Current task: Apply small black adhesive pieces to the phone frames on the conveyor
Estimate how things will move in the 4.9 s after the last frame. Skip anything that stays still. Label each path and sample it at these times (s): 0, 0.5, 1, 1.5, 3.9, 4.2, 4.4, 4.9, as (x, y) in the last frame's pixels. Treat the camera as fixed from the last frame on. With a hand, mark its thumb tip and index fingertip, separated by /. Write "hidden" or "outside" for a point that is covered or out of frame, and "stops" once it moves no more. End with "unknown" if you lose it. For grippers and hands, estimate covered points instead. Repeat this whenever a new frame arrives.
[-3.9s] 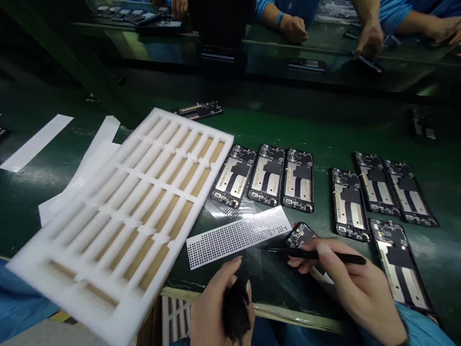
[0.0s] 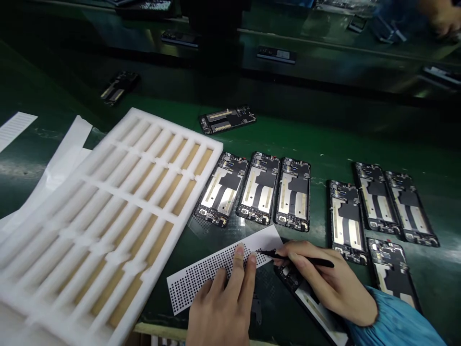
black tweezers: (297, 258) (344, 275) (339, 284) outside hidden hidden hidden hidden
stack of black plastic pieces: (255, 309) (243, 319) (230, 330) hidden outside outside outside hidden
white sheet of black adhesive dots: (223, 269) (227, 268) (233, 269) stops
black phone frame: (310, 298) (310, 298) (310, 298) (346, 316) hidden hidden hidden (437, 176)
black phone frame: (227, 119) (227, 119) (227, 119) (227, 119) (261, 130) (287, 106) (314, 205) (322, 326)
left hand: (225, 300)/(251, 258) (217, 305)/(247, 254) (235, 310)/(231, 271) outside/(341, 340) unknown
right hand: (294, 258)/(278, 256) (338, 264)/(315, 267) (330, 276)/(315, 279) outside (283, 74)/(278, 91) (344, 16)/(312, 86) (326, 179)/(337, 183) (336, 277)/(321, 283)

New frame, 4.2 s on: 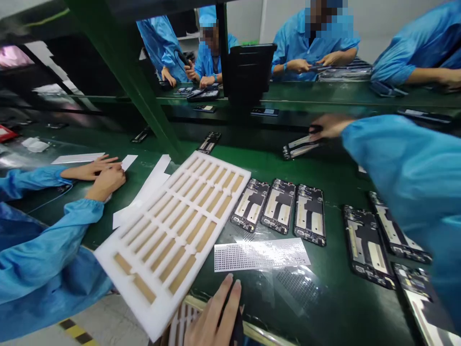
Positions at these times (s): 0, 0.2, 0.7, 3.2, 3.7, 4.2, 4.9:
black tweezers: hidden hidden hidden hidden hidden (340, 289) (354, 279)
stack of black plastic pieces: (237, 329) (237, 329) hidden (272, 313) (266, 311) (253, 292) (243, 299)
black phone frame: (301, 146) (329, 221) (339, 316) (338, 301) stops
left hand: (228, 309)/(239, 282) (228, 312)/(240, 283) (222, 320)/(247, 297) (265, 281)/(289, 299) (273, 293)/(290, 302) (268, 283)/(271, 284) (256, 281)/(259, 292)
right hand: (323, 106)/(315, 135) (324, 191)/(334, 196) (333, 252)/(331, 271) unknown

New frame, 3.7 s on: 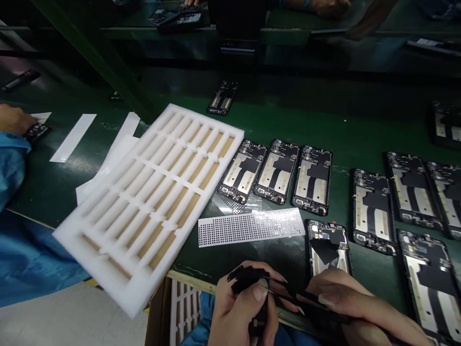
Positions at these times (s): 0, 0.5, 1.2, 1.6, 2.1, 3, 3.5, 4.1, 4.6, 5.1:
black tweezers: hidden (344, 269) (368, 263) (321, 230) (317, 229) (351, 247) (346, 258) (340, 256) (396, 302) (405, 307)
stack of black plastic pieces: (252, 296) (238, 275) (226, 282) hidden hidden hidden hidden hidden (290, 279) (310, 290)
left hand: (262, 277)/(281, 281) (256, 266)/(260, 261) (242, 260)/(245, 271) (245, 247)/(267, 224) (247, 248)/(266, 226) (239, 253)/(267, 227) (261, 271)/(282, 248) (259, 269)/(284, 248) (299, 283)/(305, 269) (325, 302)/(335, 288)

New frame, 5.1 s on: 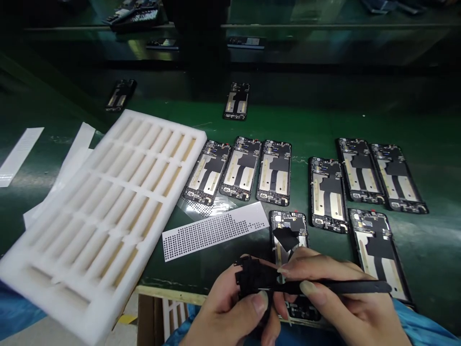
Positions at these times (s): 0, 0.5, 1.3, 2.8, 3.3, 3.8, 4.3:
black tweezers: (331, 286) (321, 273) (303, 233) (317, 220) (260, 214) (256, 210) (257, 207)
stack of black plastic pieces: (256, 286) (251, 279) (229, 260) (196, 251) hidden hidden hidden
left hand: (268, 295)/(281, 279) (257, 276)/(268, 258) (241, 261)/(237, 233) (210, 250)/(202, 227) (210, 252)/(229, 221) (211, 247)/(229, 221) (211, 248)/(229, 221)
right hand: (300, 282)/(287, 273) (303, 262)/(293, 263) (299, 221)/(287, 237) (291, 215)/(281, 216) (254, 213)/(245, 212) (251, 211)/(241, 209) (250, 210)/(240, 209)

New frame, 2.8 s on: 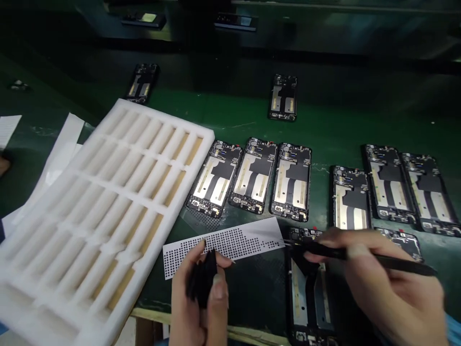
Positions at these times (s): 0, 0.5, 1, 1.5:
black tweezers: (360, 257) (279, 236) (276, 232) (276, 228)
left hand: (220, 276)/(210, 247) (217, 271)/(238, 236) (218, 266)/(238, 236) (218, 267)/(238, 236)
right hand: (321, 244)/(308, 243) (271, 233)/(261, 231) (268, 231)/(256, 228) (267, 230)/(255, 228)

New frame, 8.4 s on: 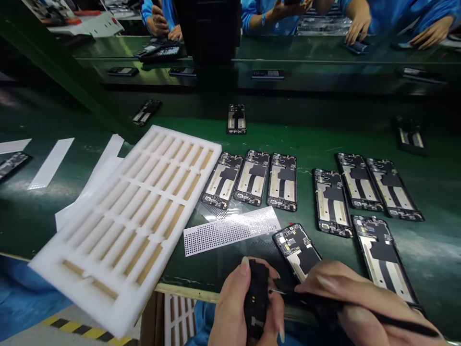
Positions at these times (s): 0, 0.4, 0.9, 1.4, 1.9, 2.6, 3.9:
black tweezers: (353, 311) (335, 294) (348, 308) (311, 264) (290, 238) (288, 239) (321, 268)
stack of black plastic pieces: (256, 298) (262, 308) (265, 311) (188, 299) (250, 289) (252, 284) (262, 273)
left hand: (245, 255)/(274, 275) (250, 265)/(279, 281) (264, 278)/(283, 288) (206, 285)/(204, 265) (232, 277)/(247, 253) (236, 271)/(251, 246) (268, 275)/(283, 270)
right hand: (338, 310)/(313, 284) (328, 284)/(303, 270) (330, 300)/(308, 277) unknown

